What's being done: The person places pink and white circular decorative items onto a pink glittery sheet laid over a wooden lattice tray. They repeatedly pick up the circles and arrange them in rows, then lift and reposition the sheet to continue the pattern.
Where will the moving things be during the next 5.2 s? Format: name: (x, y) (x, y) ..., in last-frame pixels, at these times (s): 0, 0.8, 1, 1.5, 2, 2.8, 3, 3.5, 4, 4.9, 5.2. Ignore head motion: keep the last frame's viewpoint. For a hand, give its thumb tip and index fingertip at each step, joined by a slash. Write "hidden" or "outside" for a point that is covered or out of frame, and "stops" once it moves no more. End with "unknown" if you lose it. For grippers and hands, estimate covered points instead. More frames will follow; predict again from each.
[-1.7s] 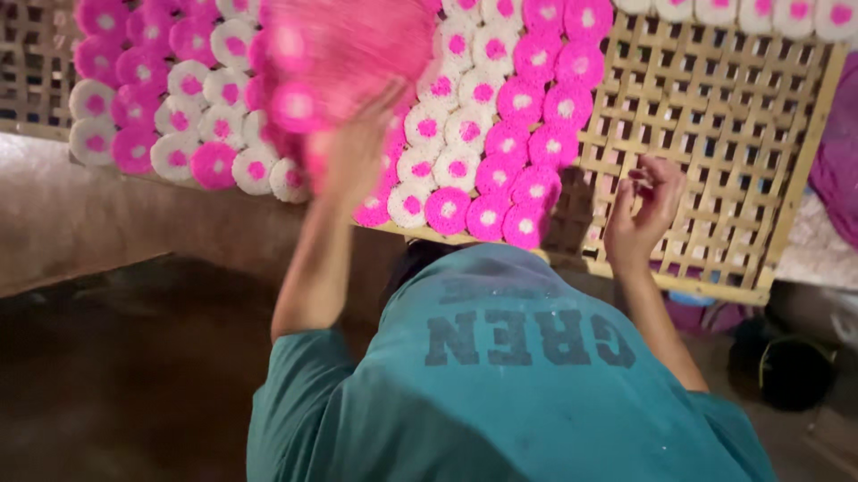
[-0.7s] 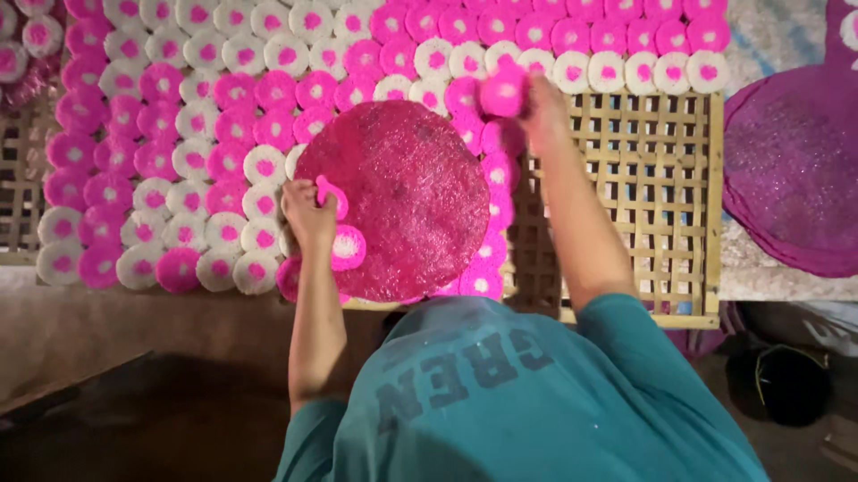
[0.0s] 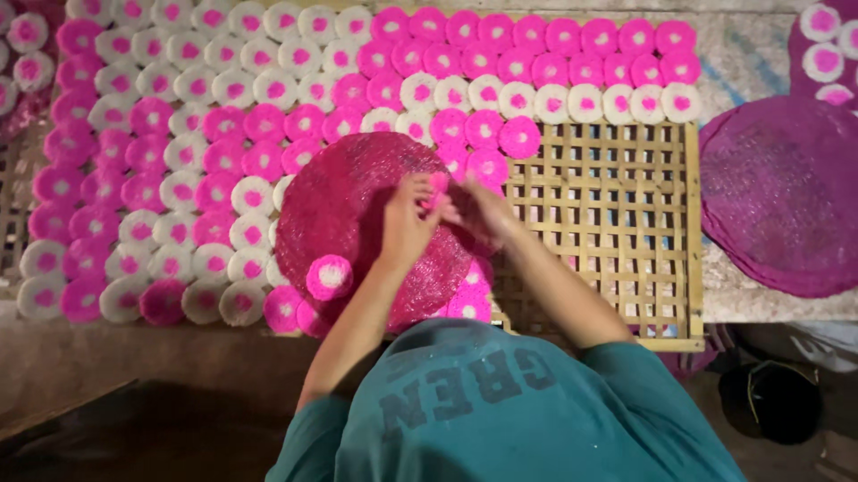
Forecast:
dark pink round mesh sheet: (375, 228) (375, 228) (375, 228) (375, 228) (296, 233) (311, 226) (315, 228) (372, 214) (717, 135) hidden hidden
pink disc with white center: (436, 191) (469, 140) (469, 140) (469, 140) (468, 147) (514, 151) stops
pink disc with white center: (330, 277) (289, 275) (384, 242) (519, 129) (522, 131) (554, 134) (562, 127) (552, 159) stops
left hand: (439, 202)/(423, 180) (302, 269)/(288, 266) (376, 279)/(347, 254) (380, 273)/(370, 243) (372, 267)/(370, 245) (353, 257)/(351, 238) (356, 256)/(355, 235) (429, 252)/(431, 229) (415, 265)/(407, 236) (227, 406)/(202, 392) (84, 479)/(46, 469)
right hand: (467, 175)/(451, 184) (407, 195)/(406, 202) (397, 228)/(384, 226) (524, 125)/(531, 108) (479, 134)/(465, 123) (564, 129)/(577, 117) (572, 122)/(583, 106) (514, 174)/(507, 166) (744, 183)/(765, 170) (309, 233)/(308, 213) (124, 204)/(110, 196)

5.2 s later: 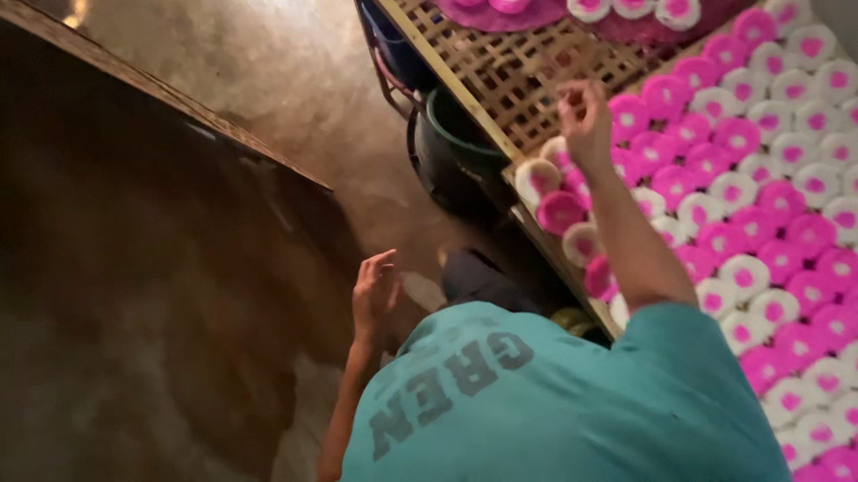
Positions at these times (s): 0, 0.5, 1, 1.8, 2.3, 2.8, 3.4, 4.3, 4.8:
dark pink round mesh sheet: hidden (669, 32) outside (559, 78) (534, 167) (651, 365) (733, 348) (627, 295) (627, 295)
magenta round mesh sheet: hidden (503, 31) (503, 31) (485, 98) (471, 148) (590, 372) (689, 350) (664, 327) (664, 327)
white disc with pink center: hidden hidden hidden outside (653, 146) outside outside outside outside
white disc with pink center: hidden hidden hidden (594, 34) (586, 135) (722, 362) (811, 354) (716, 286) (732, 295)
white disc with pink center: hidden hidden hidden (553, 16) (569, 110) (717, 351) (814, 339) (682, 264) (682, 264)
white disc with pink center: hidden hidden hidden (571, 72) (560, 167) (682, 391) (762, 373) (651, 309) (651, 309)
white disc with pink center: hidden hidden hidden (607, 103) (616, 204) (741, 467) (794, 439) (668, 373) (668, 373)
white disc with pink center: hidden hidden hidden (514, 51) (515, 120) (657, 334) (747, 318) (645, 275) (645, 275)
white disc with pink center: hidden hidden hidden (562, 115) (554, 208) (671, 432) (727, 401) (614, 343) (614, 343)
white disc with pink center: hidden hidden hidden (528, 93) (508, 176) (627, 384) (706, 356) (620, 313) (620, 313)
white disc with pink center: hidden hidden hidden (524, 124) (507, 224) (617, 454) (685, 408) hidden hidden
left hand: (401, 277)/(394, 250) (358, 165)/(356, 136) (408, 1)/outside outside (554, 58)/(555, 61) (707, 272)/(704, 273) (790, 271)/(793, 271) (706, 284)/(702, 263) (716, 287)/(710, 267)
right hand: (568, 105)/(566, 93) (582, 29)/(596, 26) (532, 4)/outside (583, 125)/(602, 138) (587, 230)/(602, 226) (705, 480)/(722, 480) (729, 442)/(759, 450) (722, 366)/(743, 359) (742, 359)/(747, 348)

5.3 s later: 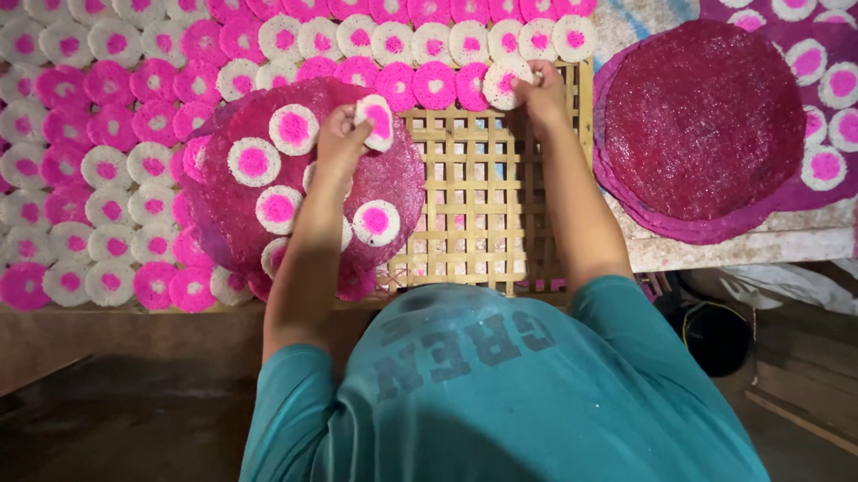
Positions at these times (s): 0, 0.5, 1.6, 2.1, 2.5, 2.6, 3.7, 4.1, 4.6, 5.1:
dark pink round mesh sheet: (306, 185) (306, 185) (306, 185) (306, 185) (321, 182) (315, 182) (248, 207) (132, 191) stops
white disc with pink center: (374, 122) (445, 132) (549, 102) stops
white disc with pink center: (294, 129) (294, 129) (283, 130) (504, 106) (592, 94) (569, 104) stops
white disc with pink center: (322, 181) (322, 181) (322, 181) (322, 181) (322, 181) (322, 181) (339, 175) (434, 151) (364, 143) (315, 134)
white disc with pink center: (375, 222) (375, 222) (375, 222) (375, 222) (375, 222) (375, 222) (375, 222) (375, 222) (273, 212) (328, 205)
left hand: (370, 125)/(364, 112) (431, 146)/(426, 121) (280, 141)/(245, 135) (350, 147)/(336, 129) (229, 165)/(200, 157) (227, 162)/(204, 160) (213, 168)/(200, 153) (96, 186)/(47, 175) (278, 218)/(262, 194) (280, 211)/(263, 192)
right hand: (514, 79)/(524, 67) (468, 107)/(450, 109) (425, 145)/(420, 135) (512, 103)/(521, 87) (595, 96)/(608, 71) (587, 92)/(608, 63) (347, 176)/(358, 168) (461, 146)/(461, 136) (385, 135)/(392, 115) (354, 196)/(354, 182)

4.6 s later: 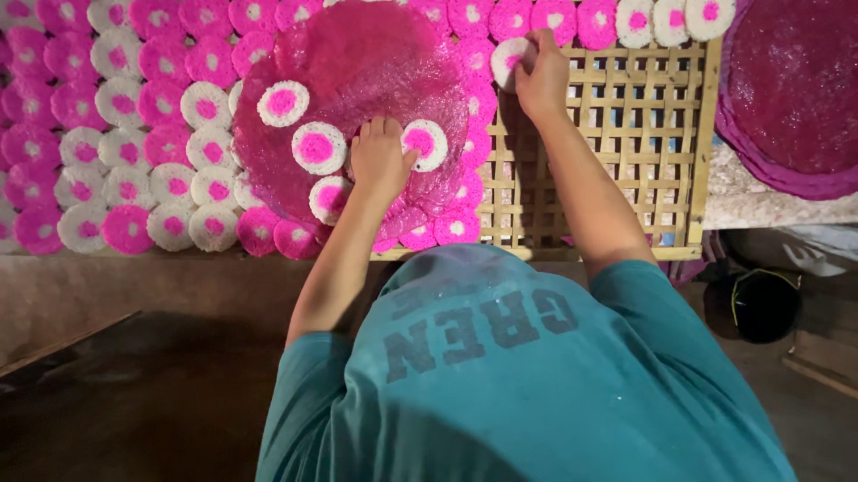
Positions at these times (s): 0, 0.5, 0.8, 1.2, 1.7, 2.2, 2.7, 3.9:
dark pink round mesh sheet: (355, 118) (355, 118) (355, 118) (355, 118) (355, 118) (355, 118) (355, 118) (408, 111)
white disc with pink center: (513, 63) (559, 18) stops
white disc with pink center: (422, 145) (490, 130) (507, 97) (514, 85) (564, 47) stops
white disc with pink center: (283, 103) (283, 103) (279, 88) (270, 86) (425, 126) (520, 127) (558, 88) (558, 88)
white disc with pink center: (470, 168) (470, 168) (470, 168) (470, 168) (430, 155) (393, 142) (393, 137) (553, 130)
white disc with pink center: (318, 147) (318, 147) (318, 147) (318, 147) (318, 147) (318, 147) (318, 147) (429, 150)
left hand: (415, 154)/(400, 129) (438, 140)/(421, 121) (319, 94)/(291, 66) (256, 83)/(253, 73) (387, 108)/(397, 93) (392, 146)/(382, 117) (405, 160)/(394, 139) (421, 180)/(405, 162)
right hand: (516, 60)/(529, 35) (498, 124)/(491, 111) (511, 95)/(515, 76) (533, 74)/(542, 53) (459, 132)/(444, 114) (526, 128)/(537, 103) (459, 165)/(452, 156) (430, 169)/(423, 157)

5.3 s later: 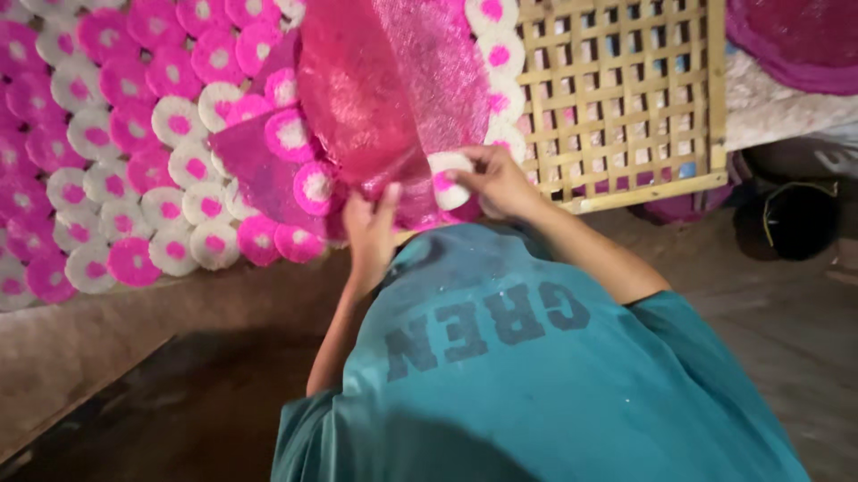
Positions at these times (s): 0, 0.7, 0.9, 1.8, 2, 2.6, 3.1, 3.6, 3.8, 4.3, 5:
dark pink round mesh sheet: (391, 94) (393, 92) (400, 93) outside outside outside stops
magenta round mesh sheet: (265, 161) (265, 161) (265, 161) (265, 161) (265, 161) (334, 111) (54, 87) stops
white disc with pink center: (449, 179) outside (512, 0) outside stops
pink disc with white center: hidden hidden hidden (329, 32) (329, 32) (329, 32) (329, 32) (279, 64) (328, 86) (405, 44) (333, 10)
pink disc with white center: hidden hidden hidden (245, 77) (245, 77) (245, 77) (245, 77) (245, 77) (245, 77) (182, 118) (185, 96)
left hand: (387, 185)/(379, 164) (370, 171)/(331, 145) (380, 150)/(344, 126) (519, 64)/(513, 32) (414, 37)/(398, 16) (396, 166)/(394, 153) (310, 61)/(281, 42) (269, 71)/(246, 58) (326, 107)/(302, 95) (164, 124)/(125, 120) (166, 100)/(146, 95)
right hand: (455, 170)/(448, 159) outside outside outside outside outside (483, 29)/(477, 18) (368, 103)/(363, 97) (352, 86)/(337, 90) (423, 43)/(421, 15) (444, 0)/outside

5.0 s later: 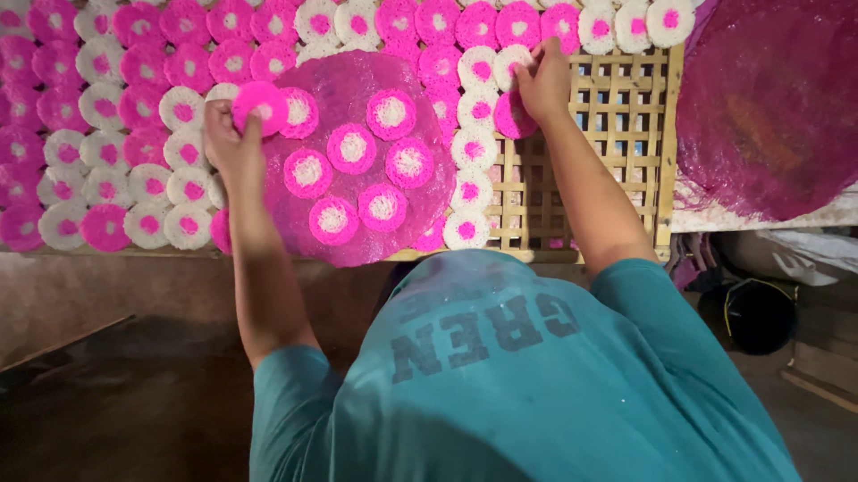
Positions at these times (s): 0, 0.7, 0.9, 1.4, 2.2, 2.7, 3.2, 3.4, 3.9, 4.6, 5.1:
pink disc with white center: (259, 108) (489, 121) (488, 132) (481, 137) (490, 129) stops
pink disc with white center: (390, 114) (390, 114) (365, 95) (365, 95) (477, 175) (489, 168) stops
pink disc with white center: (409, 163) (409, 163) (409, 163) (409, 163) (386, 145) (487, 193) (480, 198) (489, 217) stops
pink disc with white center: (351, 147) (351, 147) (351, 147) (351, 147) (351, 147) (351, 147) (328, 109) (390, 127) (522, 60) (534, 58) (534, 58)
pink disc with white center: (295, 112) (295, 112) (295, 112) (295, 112) (295, 112) (295, 112) (295, 112) (295, 112) (262, 103) (493, 99) (585, 40)
left hand: (255, 114)/(240, 107) (448, 135)/(440, 107) (360, 109)/(341, 76) (367, 104)/(362, 98) (383, 152)/(369, 137) (367, 134)/(340, 102) (322, 116)/(312, 105) (392, 147)/(385, 133) (263, 117)/(226, 99) (461, 154)/(443, 122) (356, 207)/(347, 190)
right hand: (522, 66)/(538, 58) (500, 117)/(490, 103) (500, 132)/(498, 113) (495, 164)/(481, 139) (484, 180)/(496, 154) (488, 199)/(482, 184) (486, 199)/(491, 172) (470, 180)/(463, 162) (532, 62)/(536, 40) (496, 97)/(488, 85) (572, 47)/(592, 18)

